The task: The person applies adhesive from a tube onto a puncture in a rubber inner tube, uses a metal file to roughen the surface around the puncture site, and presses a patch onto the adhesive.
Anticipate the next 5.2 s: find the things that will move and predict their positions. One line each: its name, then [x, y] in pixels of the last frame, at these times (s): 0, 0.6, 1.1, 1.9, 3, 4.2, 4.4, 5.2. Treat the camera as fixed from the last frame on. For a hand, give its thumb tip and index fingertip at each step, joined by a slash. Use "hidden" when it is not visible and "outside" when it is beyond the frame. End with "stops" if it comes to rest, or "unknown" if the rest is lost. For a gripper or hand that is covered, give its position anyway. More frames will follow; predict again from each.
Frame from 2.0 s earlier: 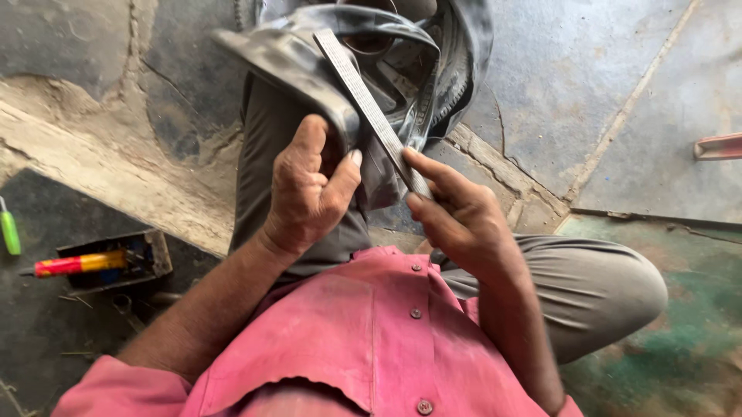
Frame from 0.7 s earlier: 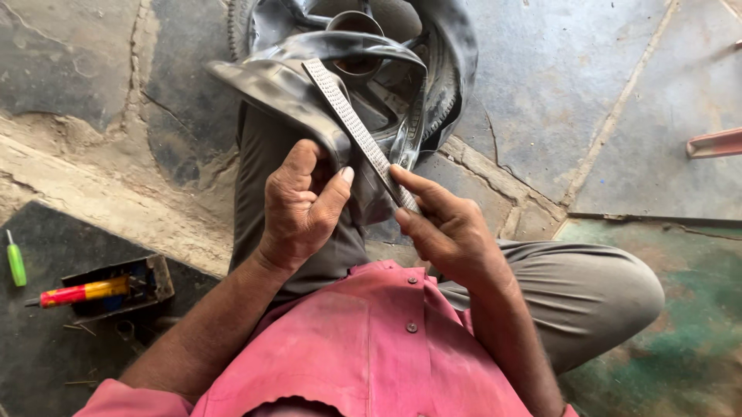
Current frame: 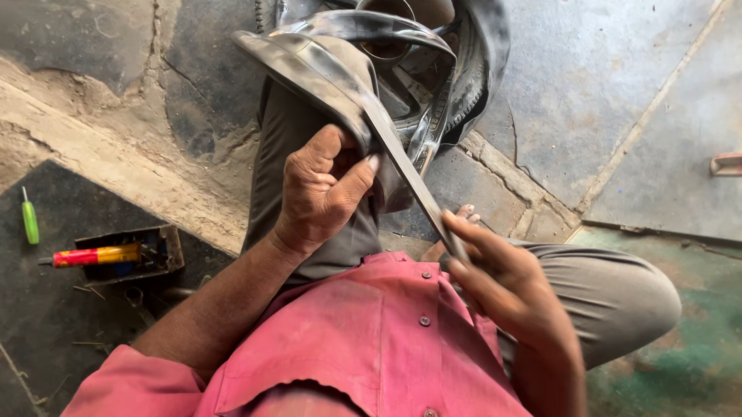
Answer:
black rubber inner tube: [327, 74] [319, 86] [325, 84] [320, 80] [318, 79] [315, 85] [318, 76] [307, 82]
flat metal file: [413, 178] [379, 130] [387, 129] [381, 139] [407, 162] [370, 122] [411, 178] [389, 146]
left hand: [370, 160]/[361, 157] [372, 160]/[367, 157] [372, 159]/[364, 156] [376, 162]/[367, 158] [369, 159]/[352, 151] [363, 163]/[355, 152] [360, 158]/[350, 147] [354, 165]/[340, 149]
right hand: [447, 260]/[442, 209] [427, 233]/[424, 184] [432, 229]/[429, 181] [432, 243]/[428, 195] [446, 248]/[440, 197] [414, 220]/[411, 172] [446, 251]/[437, 203] [430, 230]/[424, 181]

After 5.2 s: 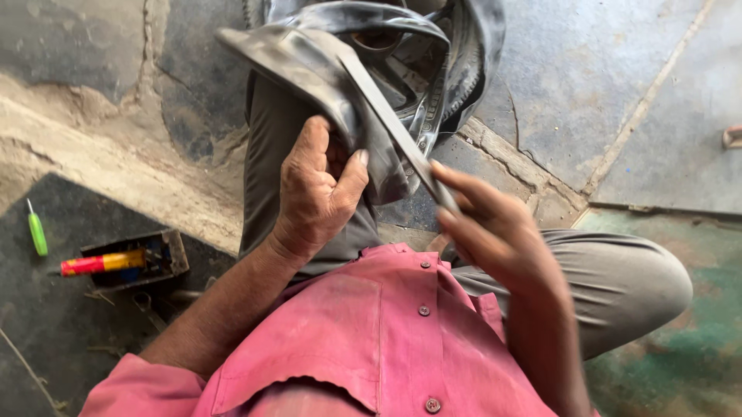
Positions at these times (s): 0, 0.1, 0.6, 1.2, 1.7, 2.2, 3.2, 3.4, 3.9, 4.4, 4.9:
black rubber inner tube: [315, 70] [318, 67] [320, 63] [305, 74] [303, 80] [307, 76] [326, 65] [331, 73] [335, 69] [346, 64] [336, 71]
flat metal file: [399, 134] [413, 164] [403, 167] [367, 121] [362, 114] [386, 124] [420, 180] [399, 130] [606, 104] [583, 94] [581, 124]
left hand: [363, 154]/[349, 138] [364, 154]/[348, 143] [364, 155]/[345, 136] [360, 163]/[346, 147] [356, 165]/[340, 154] [355, 163]/[343, 146] [363, 162]/[348, 151] [364, 161]/[353, 151] [303, 52]/[299, 28] [323, 33]/[319, 3] [317, 35]/[317, 2]
right hand: [441, 221]/[435, 170] [448, 240]/[438, 187] [446, 248]/[437, 196] [424, 216]/[418, 166] [424, 217]/[418, 171] [434, 221]/[429, 169] [450, 249]/[444, 194] [442, 227]/[443, 180] [589, 153]/[573, 127] [570, 139]/[551, 116] [575, 156]/[557, 131]

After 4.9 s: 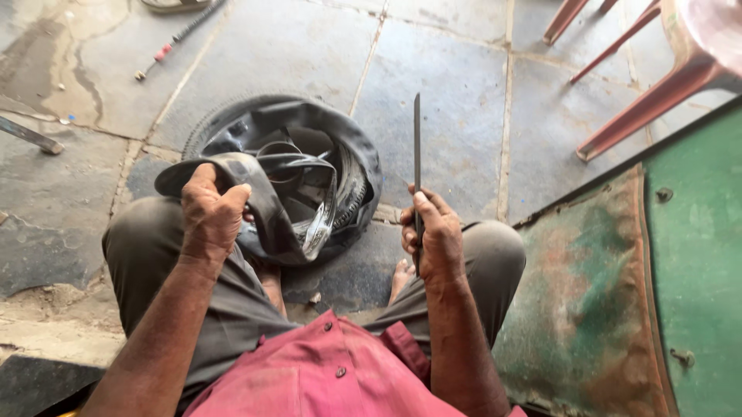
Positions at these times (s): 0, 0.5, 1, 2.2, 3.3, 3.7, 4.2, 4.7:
black rubber inner tube: [262, 197] [253, 188] [263, 196] [249, 193] [228, 176] [229, 175] [234, 174] [245, 174]
flat metal file: [417, 176] [412, 187] [411, 195] [379, 210] [291, 190] [285, 186] [304, 198] [320, 221]
left hand: [244, 182]/[241, 167] [226, 172]/[221, 157] [247, 196]/[238, 182] [270, 222]/[252, 206] [272, 216]/[262, 202] [272, 217]/[262, 210] [275, 216]/[262, 205] [282, 216]/[265, 204]
right hand: [421, 193]/[411, 185] [416, 208]/[406, 198] [414, 213]/[407, 207] [393, 215]/[380, 209] [349, 254]/[341, 220] [341, 250]/[332, 215] [356, 258]/[344, 223] [360, 263]/[347, 227]

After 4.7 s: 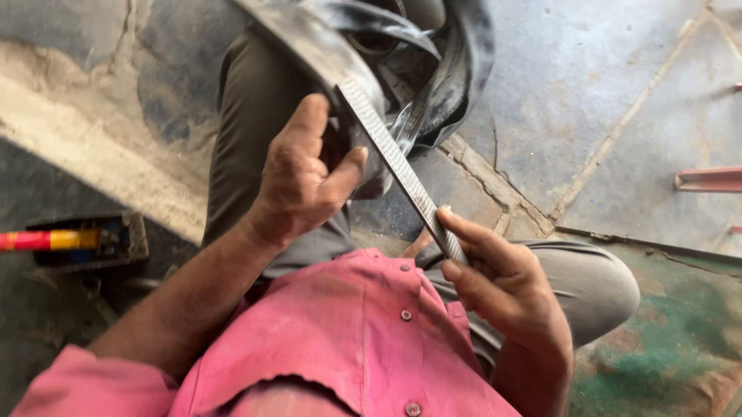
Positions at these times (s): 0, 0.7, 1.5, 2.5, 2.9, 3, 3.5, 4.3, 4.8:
black rubber inner tube: [332, 56] [316, 55] [309, 53] [304, 69] [299, 76] [298, 69] [305, 71] [300, 74] [307, 69]
flat metal file: [401, 169] [369, 107] [364, 109] [374, 120] [359, 116] [377, 148] [379, 179] [376, 140] [388, 160]
left hand: [359, 143]/[344, 119] [359, 144]/[343, 125] [354, 140]/[338, 121] [339, 147]/[333, 127] [335, 149]/[330, 135] [335, 148]/[330, 136] [336, 153]/[335, 145] [341, 152]/[338, 149] [344, 149]/[342, 138]
right hand: [433, 249]/[433, 193] [422, 226]/[425, 172] [423, 226]/[426, 175] [419, 228]/[421, 174] [408, 230]/[409, 181] [417, 251]/[414, 198] [412, 259]/[411, 205] [417, 247]/[417, 193] [423, 251]/[423, 199]

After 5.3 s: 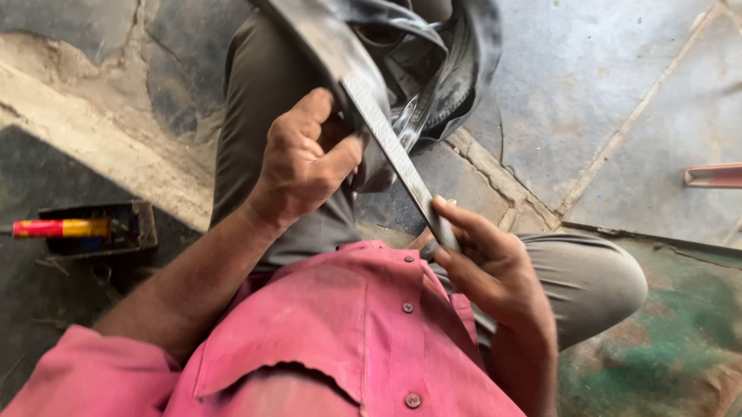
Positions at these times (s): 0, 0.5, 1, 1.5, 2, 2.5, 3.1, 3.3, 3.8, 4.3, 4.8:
black rubber inner tube: [336, 51] [337, 47] [333, 51] [335, 46] [334, 42] [348, 56] [348, 73] [349, 69] [351, 72] [351, 70] [344, 73]
flat metal file: [401, 162] [391, 135] [383, 104] [383, 92] [391, 93] [428, 78] [495, 125] [495, 112] [444, 126] [468, 118] [499, 104]
left hand: [360, 139]/[352, 130] [369, 138]/[361, 127] [369, 137]/[355, 129] [366, 138]/[355, 123] [364, 140]/[354, 119] [363, 144]/[358, 123] [354, 141]/[351, 110] [355, 140]/[349, 115] [354, 141]/[349, 111] [359, 143]/[353, 122] [355, 140]/[349, 120]
right hand: [427, 239]/[428, 185] [425, 229]/[427, 177] [428, 216]/[431, 166] [427, 204]/[430, 154] [426, 204]/[430, 151] [462, 183]/[468, 133] [501, 134]/[485, 136] [487, 123]/[481, 128] [448, 143]/[458, 136] [461, 140]/[459, 144] [488, 144]/[484, 102]

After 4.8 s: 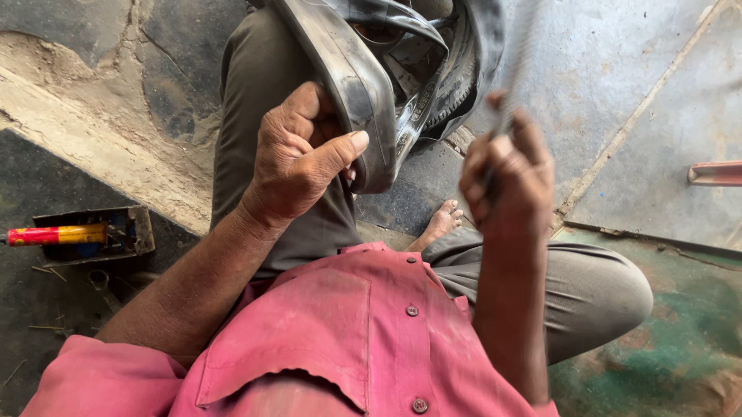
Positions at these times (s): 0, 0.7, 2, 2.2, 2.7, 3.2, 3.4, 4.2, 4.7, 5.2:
black rubber inner tube: [352, 70] [343, 69] [360, 68] [348, 53] [349, 62] [355, 56] [358, 60] [353, 60] [352, 49] [343, 55]
flat metal file: [508, 104] [391, 121] [410, 115] [402, 157] [399, 131] [395, 95] [417, 123] [407, 101] [412, 139] [399, 131]
left hand: [362, 138]/[356, 118] [365, 141]/[365, 125] [369, 136]/[366, 122] [368, 134]/[366, 124] [372, 134]/[374, 123] [372, 135]/[376, 123] [371, 131]/[370, 120] [367, 135]/[370, 108] [372, 134]/[369, 118] [363, 134]/[358, 119]
right hand: [495, 144]/[493, 102] [421, 220]/[438, 172] [430, 232]/[449, 177] [429, 235]/[439, 180] [418, 218]/[432, 159] [422, 199]/[435, 141] [438, 220]/[448, 163] [432, 197]/[440, 135] [433, 212]/[440, 153] [422, 209]/[431, 150]

